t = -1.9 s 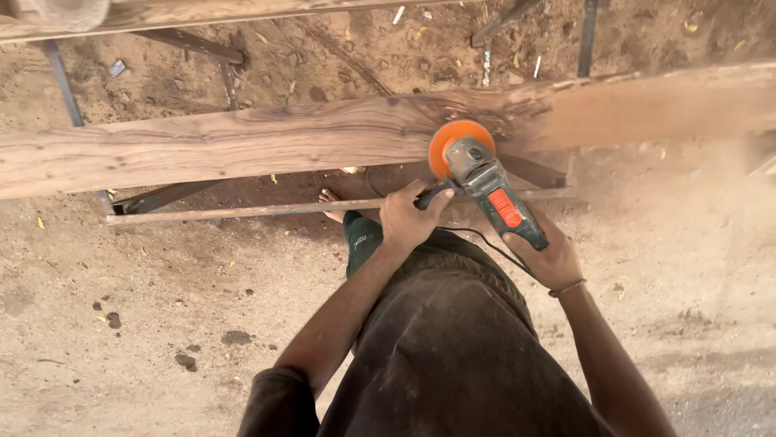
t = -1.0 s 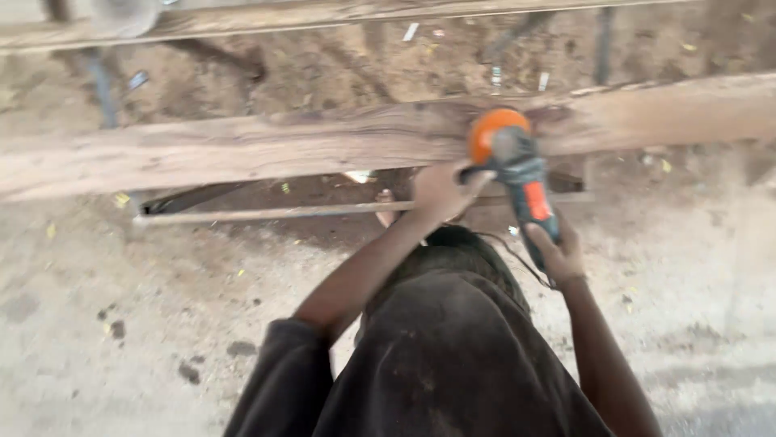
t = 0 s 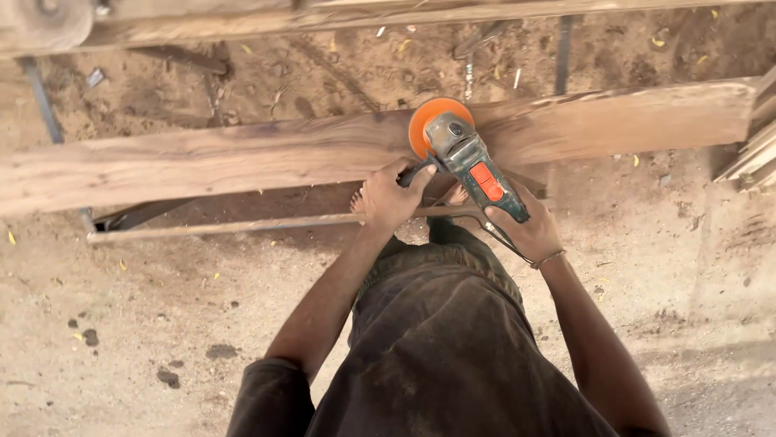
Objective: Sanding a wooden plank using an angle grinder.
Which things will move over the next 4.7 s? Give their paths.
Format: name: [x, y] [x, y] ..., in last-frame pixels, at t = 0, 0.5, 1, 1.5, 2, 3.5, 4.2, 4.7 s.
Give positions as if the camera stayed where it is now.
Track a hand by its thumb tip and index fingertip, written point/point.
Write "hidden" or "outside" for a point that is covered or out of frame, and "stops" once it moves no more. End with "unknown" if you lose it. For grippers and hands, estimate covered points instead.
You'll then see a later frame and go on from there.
angle grinder with orange sanding disc: [468, 163] [587, 148] [653, 150] [678, 165] [666, 154] [647, 137] [653, 135] [728, 124]
left hand: [432, 169]/[418, 168] [557, 148]/[531, 152] [629, 143]/[600, 140] [662, 152]/[634, 143] [654, 137]/[632, 120] [626, 117]/[607, 108] [629, 119]/[607, 113] [723, 98]/[692, 93]
right hand: [489, 209]/[506, 178] [597, 197]/[609, 171] [658, 197]/[668, 172] [662, 212]/[664, 202] [656, 205]/[657, 188] [650, 186]/[641, 171] [658, 188]/[651, 170] [717, 170]/[700, 166]

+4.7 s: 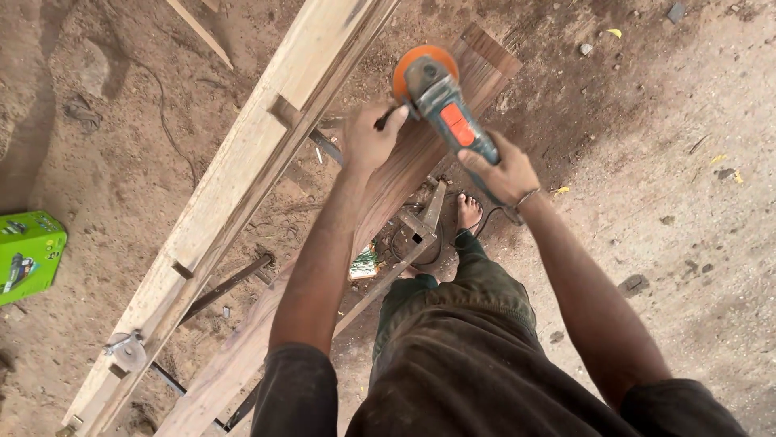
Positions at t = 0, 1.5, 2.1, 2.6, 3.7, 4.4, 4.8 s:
angle grinder with orange sanding disc: [445, 108] [481, 125] [489, 123] [462, 193] [429, 239] [309, 346] [294, 315]
left hand: [406, 111]/[398, 116] [438, 125]/[428, 124] [448, 126]/[434, 125] [423, 199]/[415, 197] [395, 246]/[388, 243] [291, 367]/[295, 369] [276, 339]/[280, 333]
right hand: [460, 155]/[484, 133] [496, 173]/[518, 147] [511, 174]/[529, 147] [480, 236]/[506, 208] [451, 279]/[465, 249] [333, 377]/[349, 335] [321, 338]/[333, 298]

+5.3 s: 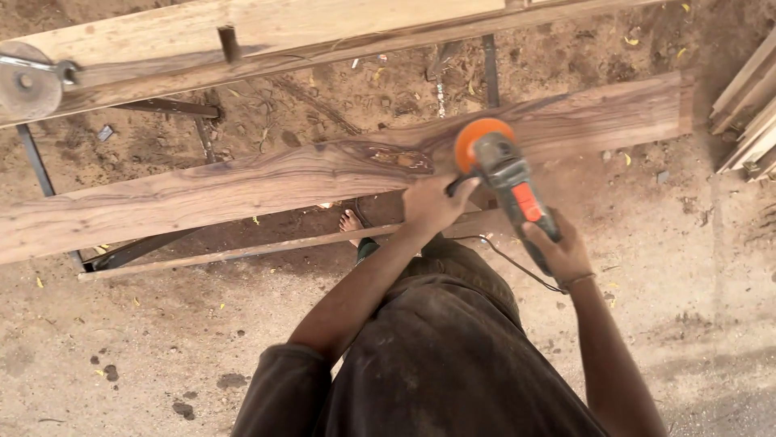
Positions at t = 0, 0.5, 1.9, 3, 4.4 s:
angle grinder with orange sanding disc: [512, 185] [571, 235] [483, 313] [291, 249] outside
long reddish-brown wooden plank: [309, 174] [309, 174] [303, 162] [284, 172] [284, 172]
left hand: [476, 181]/[456, 193] [547, 217]/[531, 204] [246, 201]/[222, 175] [228, 279]/[238, 276] outside
right hand: [526, 227]/[532, 210] [547, 267]/[552, 247] [445, 329]/[461, 312] [325, 256]/[333, 248] [29, 327]/[53, 303]

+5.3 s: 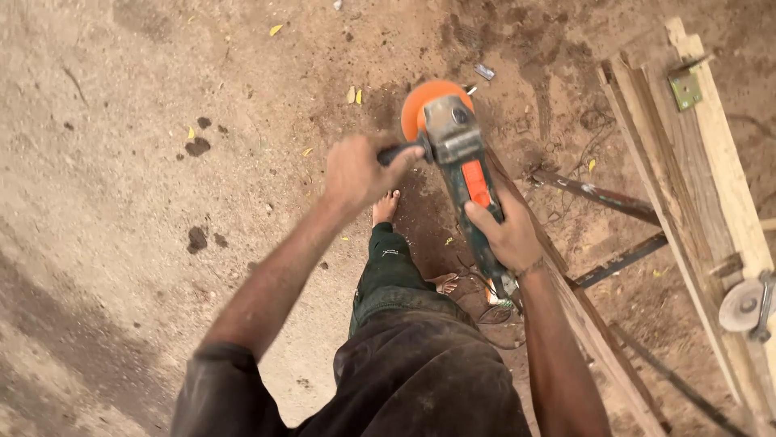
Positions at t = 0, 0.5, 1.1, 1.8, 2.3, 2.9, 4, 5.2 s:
angle grinder with orange sanding disc: [464, 166] [535, 288] [596, 407] outside outside outside outside outside
left hand: [419, 156]/[401, 150] [506, 271]/[488, 255] [583, 390]/[560, 368] outside outside/[612, 419] outside outside outside
right hand: [471, 205]/[478, 192] [527, 326]/[535, 302] outside/[579, 418] outside outside outside outside outside

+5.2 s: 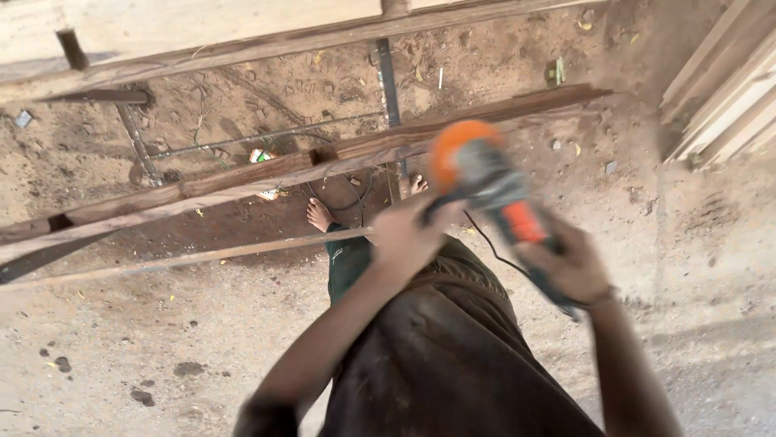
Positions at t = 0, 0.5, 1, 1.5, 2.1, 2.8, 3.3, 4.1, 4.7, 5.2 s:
angle grinder with orange sanding disc: [502, 204] [551, 189] [680, 209] [556, 237] [350, 285] [317, 252] [125, 268] outside outside outside
long reddish-brown wooden plank: [133, 210] [133, 210] [133, 210] [133, 210] [143, 214] [163, 212] [199, 193] stops
left hand: [462, 206]/[453, 195] [509, 192]/[495, 183] [655, 188]/[639, 171] [343, 186]/[321, 158] [11, 230]/[25, 233] [62, 257]/[62, 242] [62, 304]/[81, 305] outside outside outside
right hand: [520, 247]/[521, 207] [566, 238]/[567, 194] [693, 236]/[663, 227] [524, 274]/[531, 255] [324, 326]/[351, 288] [326, 290]/[324, 265] [159, 265]/[181, 252] outside outside outside

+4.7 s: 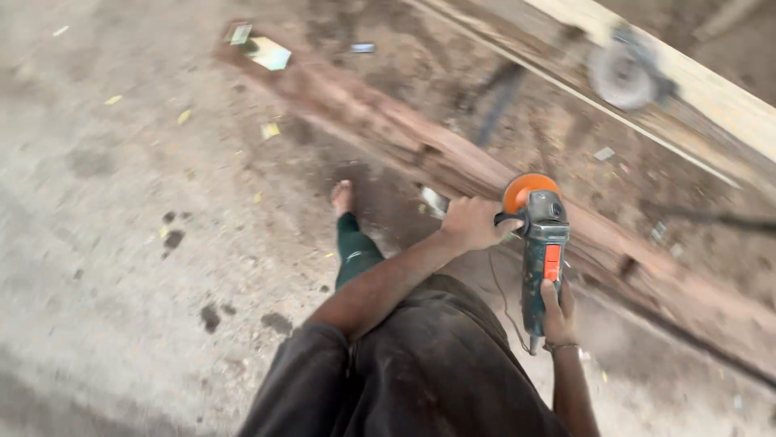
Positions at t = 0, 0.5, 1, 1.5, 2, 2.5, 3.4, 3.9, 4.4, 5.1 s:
angle grinder with orange sanding disc: [543, 245] [334, 111] [335, 107] [324, 75] [312, 105] [371, 161] [432, 164] [509, 236] [340, 146] [485, 253]
left hand: [518, 225]/[498, 218] [288, 105]/[286, 110] [286, 105]/[286, 112] [285, 80]/[286, 91] [266, 113]/[271, 126] [322, 154]/[321, 157] [389, 147]/[385, 149] [490, 206]/[470, 204] [307, 149]/[303, 143] [458, 234]/[444, 233]
right hand: [546, 279]/[540, 268] [364, 147]/[379, 149] [365, 139]/[382, 139] [346, 102]/[363, 85] [344, 132]/[366, 134] [400, 201]/[411, 193] [448, 209]/[463, 221] [506, 267]/[504, 261] [355, 184]/[374, 161] [487, 293]/[501, 275]

